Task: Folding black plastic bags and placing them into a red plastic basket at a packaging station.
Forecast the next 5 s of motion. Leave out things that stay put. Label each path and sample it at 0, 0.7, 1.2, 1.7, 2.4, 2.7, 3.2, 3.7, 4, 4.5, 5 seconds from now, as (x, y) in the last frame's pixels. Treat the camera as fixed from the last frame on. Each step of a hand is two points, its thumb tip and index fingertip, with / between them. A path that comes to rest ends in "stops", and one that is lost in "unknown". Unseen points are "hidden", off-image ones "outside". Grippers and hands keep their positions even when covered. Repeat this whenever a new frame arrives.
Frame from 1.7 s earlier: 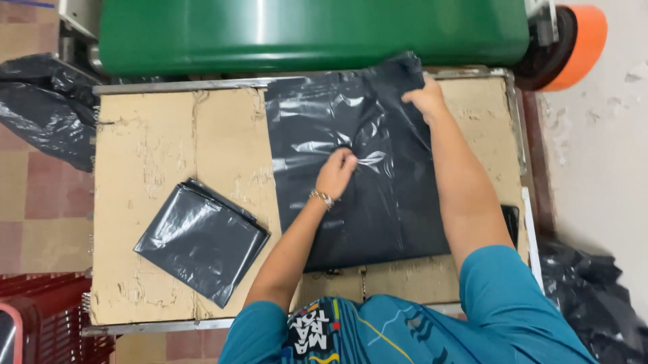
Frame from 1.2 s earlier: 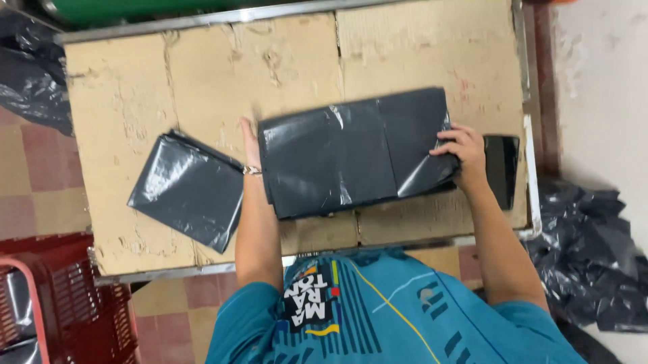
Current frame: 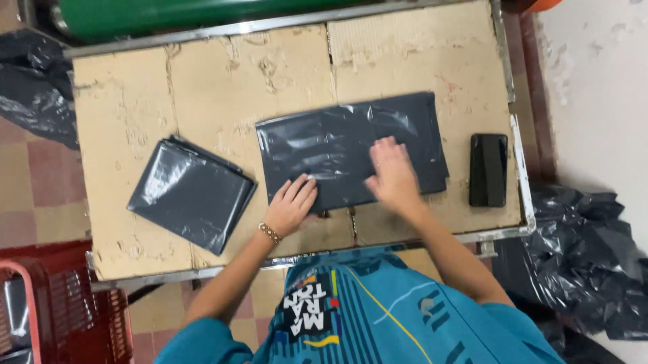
black plastic bag: (351, 152) (404, 158) (412, 159) (236, 182) (192, 191) (197, 197) outside outside outside outside outside
left hand: (317, 205)/(315, 185) (356, 140)/(348, 144) (374, 140)/(366, 131) (182, 195)/(160, 196) (159, 172)/(139, 162) (167, 184)/(145, 167) unknown
right hand: (361, 178)/(368, 147) (421, 200)/(418, 192) (420, 203)/(421, 195) (280, 217)/(283, 203) (211, 219)/(232, 197) (209, 198)/(203, 160) outside outside outside outside outside

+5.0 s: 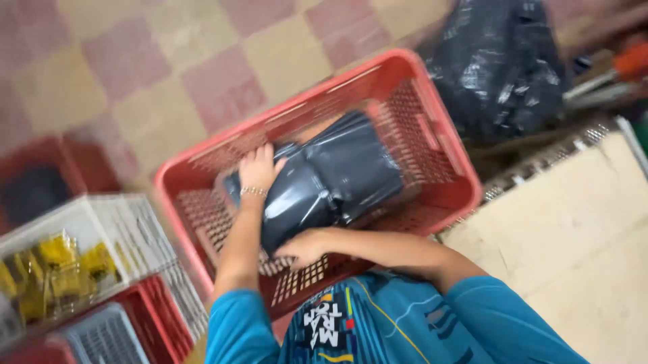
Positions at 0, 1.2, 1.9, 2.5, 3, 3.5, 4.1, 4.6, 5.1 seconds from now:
black plastic bag: (289, 197) (330, 203) stops
black plastic bag: hidden outside outside outside outside outside outside (622, 286) (626, 289)
left hand: (285, 158)/(271, 146) outside outside outside/(626, 359) outside (540, 266)/(516, 251) (562, 284)/(567, 264) (612, 321)/(629, 297) (616, 272)/(617, 262)
right hand: (292, 269)/(278, 257) outside outside outside outside outside outside outside outside

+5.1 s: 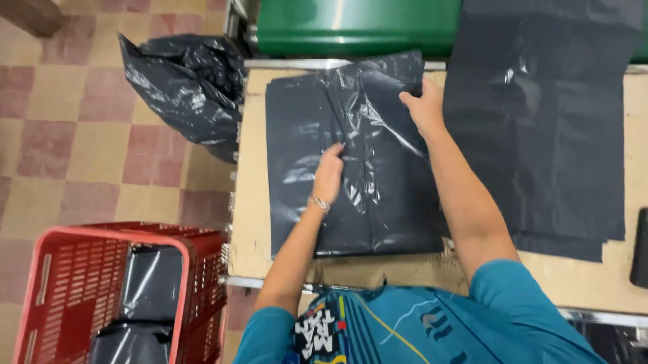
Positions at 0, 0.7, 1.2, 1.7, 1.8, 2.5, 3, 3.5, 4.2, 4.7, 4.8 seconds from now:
black plastic bag: (354, 162) (349, 216) (346, 228) (379, 215) (379, 218) (346, 218) stops
black plastic bag: (539, 126) (539, 126) (539, 126) (539, 126) (539, 126) (521, 132) (532, 139) (638, 260) (494, 145) (500, 151) (498, 152)
left hand: (338, 158)/(341, 145) (287, 213)/(267, 192) (326, 292)/(320, 283) (334, 202)/(325, 206) (336, 203)/(326, 205) (484, 251)/(486, 208) (484, 251)/(487, 206) outside (465, 107)/(445, 104) (458, 110)/(452, 91) (483, 116)/(481, 96)
right hand: (403, 99)/(409, 88) (437, 247)/(421, 234) (335, 288)/(326, 271) (406, 249)/(399, 252) (405, 249)/(397, 252) (592, 207)/(631, 207) (634, 188)/(644, 179) outside (613, 99)/(617, 104) (599, 74)/(631, 64) (596, 76)/(627, 64)

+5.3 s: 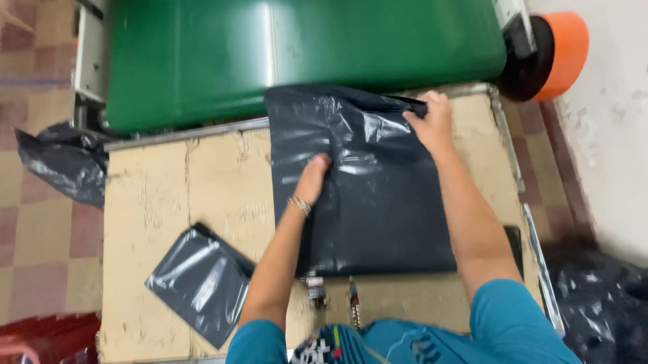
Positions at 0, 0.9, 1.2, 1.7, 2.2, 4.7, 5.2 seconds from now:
black plastic bag: (362, 184) (357, 240) (356, 244) (378, 259) (410, 259) outside outside
left hand: (316, 156)/(329, 156) (284, 276)/(288, 261) (296, 299)/(291, 288) (370, 330)/(356, 320) (366, 234)/(359, 229) unknown
right hand: (405, 114)/(416, 106) (434, 268)/(433, 254) (439, 280)/(432, 279) (368, 326)/(362, 307) (434, 292)/(428, 290) outside outside

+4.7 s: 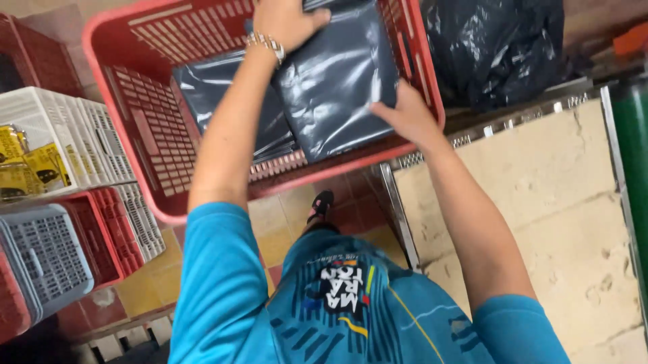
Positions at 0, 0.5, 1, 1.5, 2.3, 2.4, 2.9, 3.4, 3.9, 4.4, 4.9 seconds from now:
black plastic bag: (337, 81) (325, 97) (316, 93) (325, 88) (378, 118) stops
right hand: (372, 106)/(379, 87) (349, 123)/(367, 115) (268, 133)/(316, 121) (308, 121)/(322, 123) (532, 350)/(518, 346) outside outside outside outside outside outside

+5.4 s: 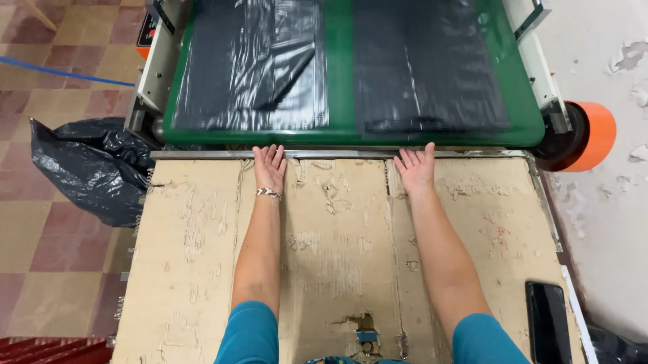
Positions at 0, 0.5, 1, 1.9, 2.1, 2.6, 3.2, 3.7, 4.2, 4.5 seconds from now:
black plastic bag: (253, 63) (253, 137) (256, 277) (241, 283) (233, 297) (231, 301) (217, 310) outside (236, 293) (278, 221)
black plastic bag: (427, 66) (441, 139) (445, 194) stops
left hand: (253, 145)/(267, 145) (247, 212)/(250, 218) outside outside/(263, 356) (266, 362)/(260, 352) outside/(253, 350) outside/(194, 337) outside (139, 288)/(139, 271) (162, 199)/(180, 203)
right hand: (434, 141)/(417, 149) (431, 243)/(427, 249) (335, 279)/(348, 256) (308, 293)/(323, 290) (296, 325)/(307, 319) (303, 332)/(331, 324) (276, 353)/(308, 319) outside (368, 315)/(368, 304) (339, 172)/(342, 169)

